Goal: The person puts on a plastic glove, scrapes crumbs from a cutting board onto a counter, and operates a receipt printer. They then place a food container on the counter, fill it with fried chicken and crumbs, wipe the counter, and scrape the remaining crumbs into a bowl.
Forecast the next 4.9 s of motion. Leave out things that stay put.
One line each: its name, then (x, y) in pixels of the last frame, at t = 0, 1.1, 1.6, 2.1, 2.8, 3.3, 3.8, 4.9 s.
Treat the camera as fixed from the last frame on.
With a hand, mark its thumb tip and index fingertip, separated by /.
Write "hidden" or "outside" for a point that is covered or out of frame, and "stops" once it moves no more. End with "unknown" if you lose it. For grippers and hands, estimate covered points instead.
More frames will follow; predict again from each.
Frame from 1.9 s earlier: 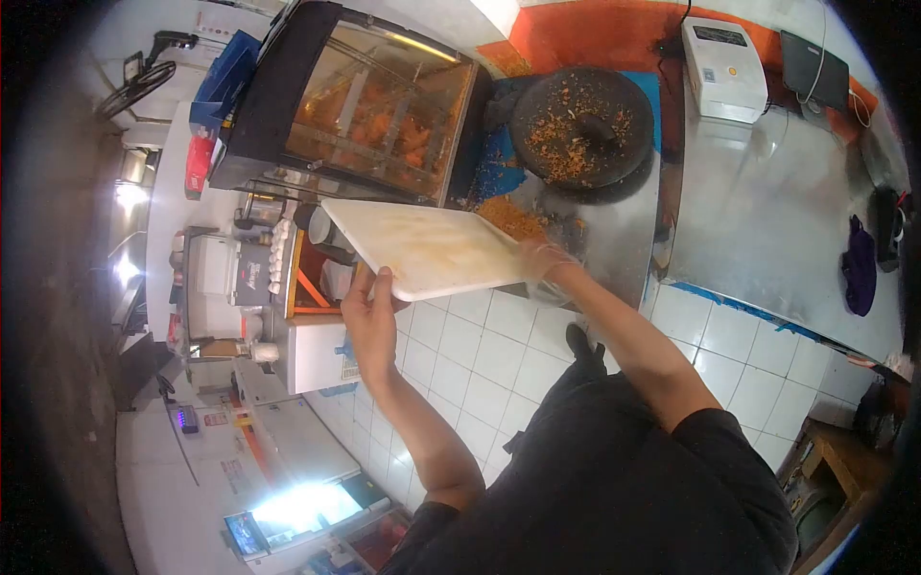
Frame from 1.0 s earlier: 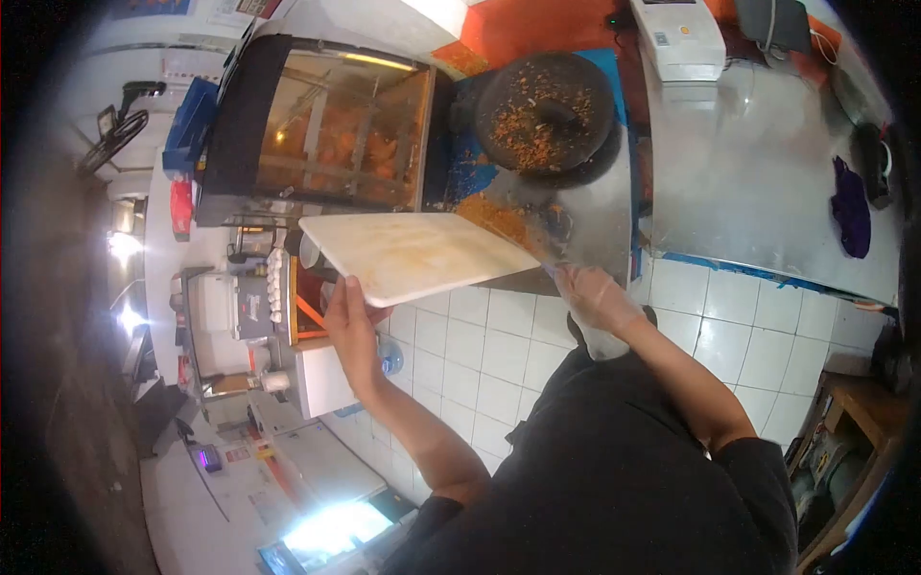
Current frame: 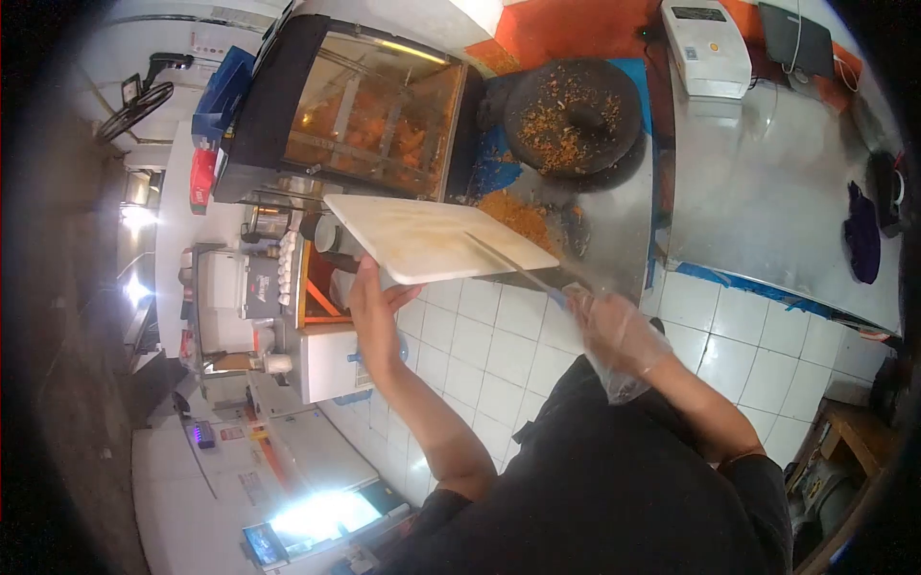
white cutting board: (432, 239) (415, 239) (414, 263) (433, 312) (455, 306) (429, 324) (421, 330) (719, 194)
blue kitchen knife: (525, 273) (619, 188) (616, 207) (648, 241) (565, 237) (570, 244) (602, 215) (817, 341)
clear plastic glove: (619, 341) (673, 266) (672, 262) (702, 315) (638, 275) (639, 278) (645, 276) (775, 435)
left hand: (363, 258)/(383, 247) (407, 268)/(366, 254) (387, 327)/(363, 304) (327, 406)/(322, 380) (293, 422)/(299, 400) (298, 425)/(298, 404) (306, 433)/(302, 407) (636, 217)/(637, 175)
right hand: (569, 313)/(563, 298) (644, 233)/(651, 232) (648, 233)/(653, 244) (675, 283)/(676, 288) (595, 261)/(598, 246) (600, 267)/(606, 258) (623, 242)/(623, 224) (800, 395)/(780, 395)

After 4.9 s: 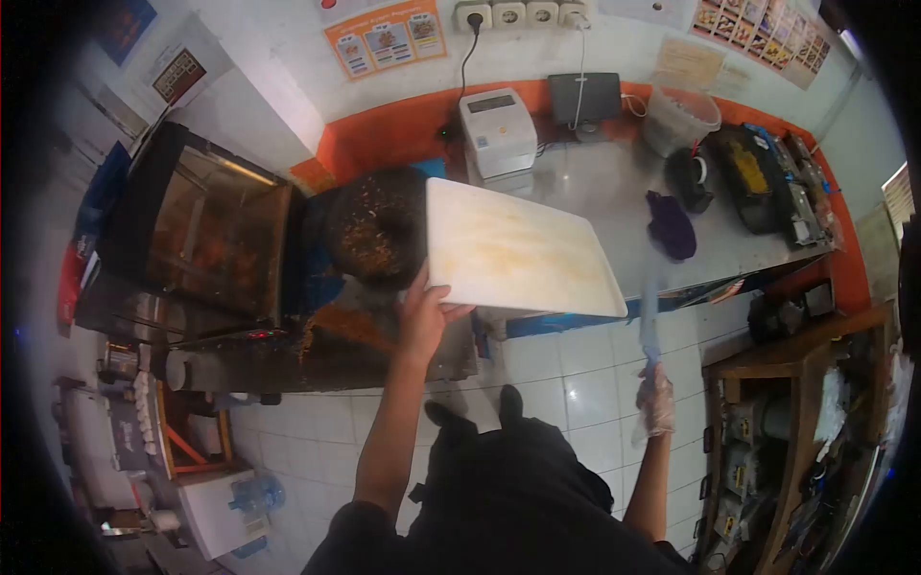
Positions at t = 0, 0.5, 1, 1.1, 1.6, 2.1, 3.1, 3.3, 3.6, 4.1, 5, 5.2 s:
white cutting board: (518, 250) (555, 254) (566, 249) stops
blue kitchen knife: (651, 319) (575, 247) (567, 253) (567, 253) (567, 253) (567, 253) hidden hidden hidden hidden hidden hidden
clear plastic glove: (656, 404) (605, 304) (618, 415) (618, 473) outside outside hidden hidden hidden outside outside outside
left hand: (445, 286)/(440, 254) (489, 296)/(466, 277) (434, 507)/(430, 500) (435, 499)/(433, 494) (480, 391)/(488, 376) (517, 511)/(520, 506) (728, 528)/(728, 521) (764, 547)/(768, 544) (783, 535)/(790, 528) (792, 523)/(799, 516) (808, 504)/(827, 486) (807, 509)/(826, 487)
right hand: (658, 364)/(641, 376) (590, 287)/(596, 274) (605, 401)/(609, 395) (605, 459)/(610, 458) outside outside outside outside outside outside outside outside

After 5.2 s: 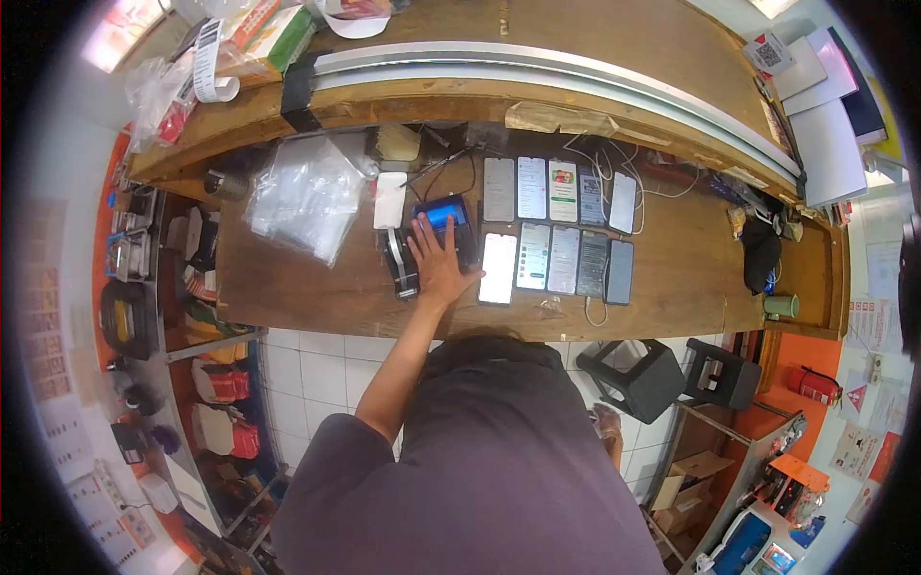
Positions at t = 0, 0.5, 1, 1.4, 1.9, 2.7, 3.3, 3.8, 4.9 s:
clear plastic glove: (606, 424) (605, 430) (599, 442) (601, 448) (601, 436) stops
left hand: (480, 273)/(446, 215) (482, 276)/(448, 216) (500, 289)/(490, 253) (493, 279)/(475, 239) (444, 268)/(422, 216) (447, 266)/(421, 217) (443, 260)/(421, 214) stops
right hand: (595, 405)/(593, 402) (592, 412)/(591, 408) (586, 425)/(583, 421) (585, 428)/(584, 424) (588, 420)/(586, 416) stops

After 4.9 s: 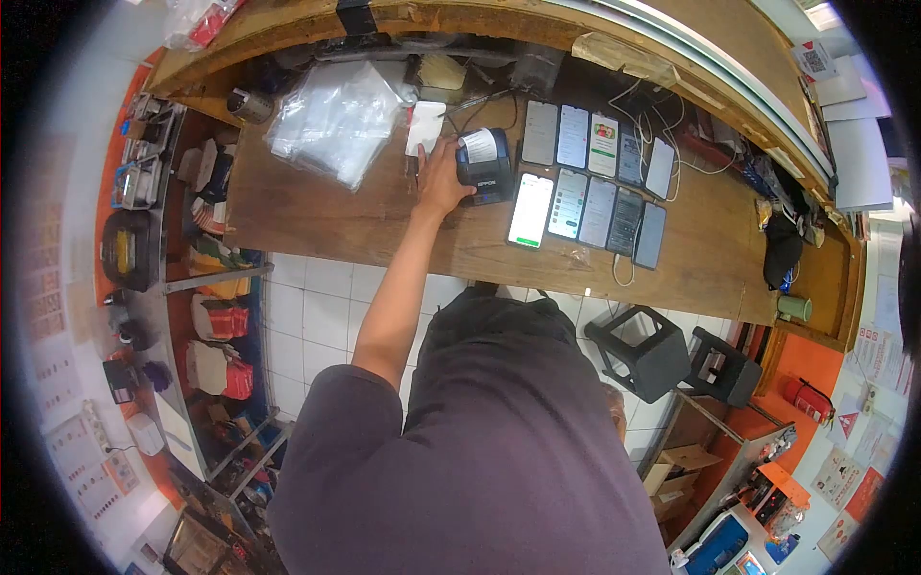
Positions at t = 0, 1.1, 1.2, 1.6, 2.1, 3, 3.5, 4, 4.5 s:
clear plastic glove: (613, 405) (608, 407) (608, 406) (609, 403) (625, 392) (622, 286) (619, 310) stops
left hand: (472, 188)/(459, 144) (471, 189)/(459, 145) (471, 189)/(460, 145) (471, 190)/(459, 146) (471, 192)/(461, 149) (486, 210)/(474, 168) (471, 186)/(464, 154) stops
right hand: (597, 385)/(594, 380) (593, 387)/(593, 383) (595, 388)/(591, 384) (592, 386)/(590, 382) (622, 368)/(621, 362) (613, 254)/(604, 244) (615, 275)/(607, 269) (612, 275)/(604, 270) (614, 282)/(604, 276)

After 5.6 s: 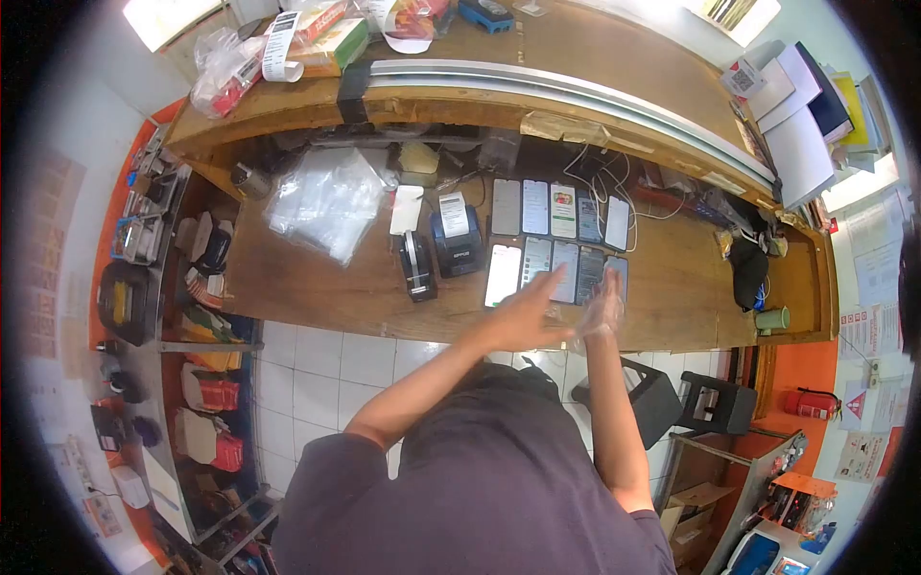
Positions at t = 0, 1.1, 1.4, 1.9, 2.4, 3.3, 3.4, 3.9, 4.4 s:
printed paper receipt: (453, 214) (453, 214) (453, 214) (453, 214) (453, 214) (446, 223) (448, 228) (448, 266) (451, 294)
clear plastic glove: (602, 308) (530, 277) (513, 266) (505, 246) (444, 249) (377, 235) stops
left hand: (567, 330)/(562, 270) (513, 262)/(513, 226) (450, 245)/(442, 219) (478, 260)/(470, 215) (419, 216)/(407, 191) (381, 301)/(364, 288) (397, 303)/(386, 287) (447, 269)/(442, 249) (446, 263)/(451, 270)
right hand: (607, 267)/(612, 272) (518, 245)/(525, 230) (492, 251)/(487, 247) (484, 218)/(489, 203) (424, 221)/(436, 197) (468, 246)/(472, 237) (454, 254)/(463, 250) (467, 263)/(468, 244) (451, 276)/(458, 264)

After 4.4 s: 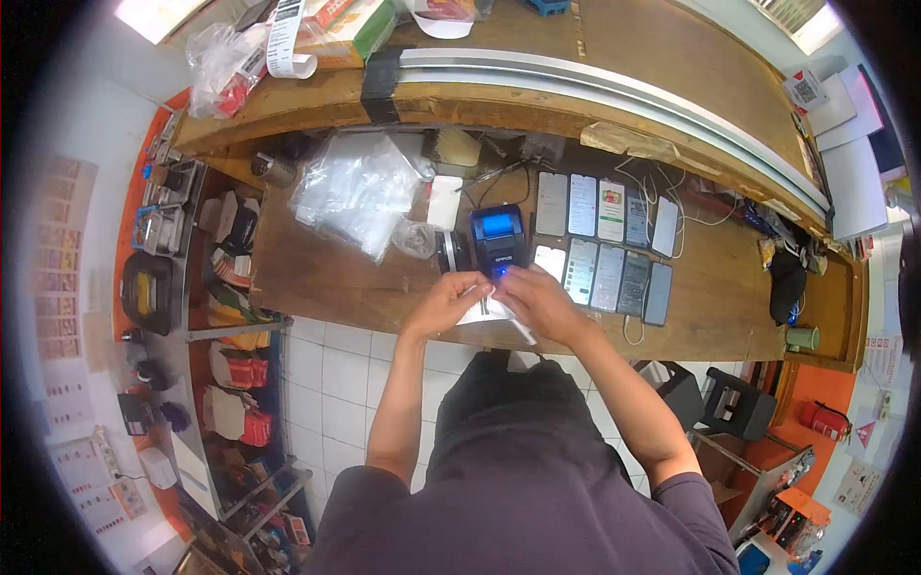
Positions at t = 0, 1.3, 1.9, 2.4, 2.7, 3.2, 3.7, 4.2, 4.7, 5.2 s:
printed paper receipt: (492, 309) (503, 111) (554, 99) hidden hidden hidden hidden hidden hidden hidden
clear plastic glove: (414, 239) (414, 239) (273, 383) (205, 471) (203, 545) outside outside outside outside outside
left hand: (491, 287)/(495, 293) (429, 332)/(410, 311) (333, 443)/(330, 443) (242, 515)/(236, 513) (217, 534)/(215, 537) (243, 574)/(240, 574) outside outside outside outside
right hand: (496, 304)/(503, 289) (541, 103)/(535, 81) (399, 227)/(412, 228) (218, 452)/(217, 455) (214, 520)/(214, 525) outside outside outside outside outside

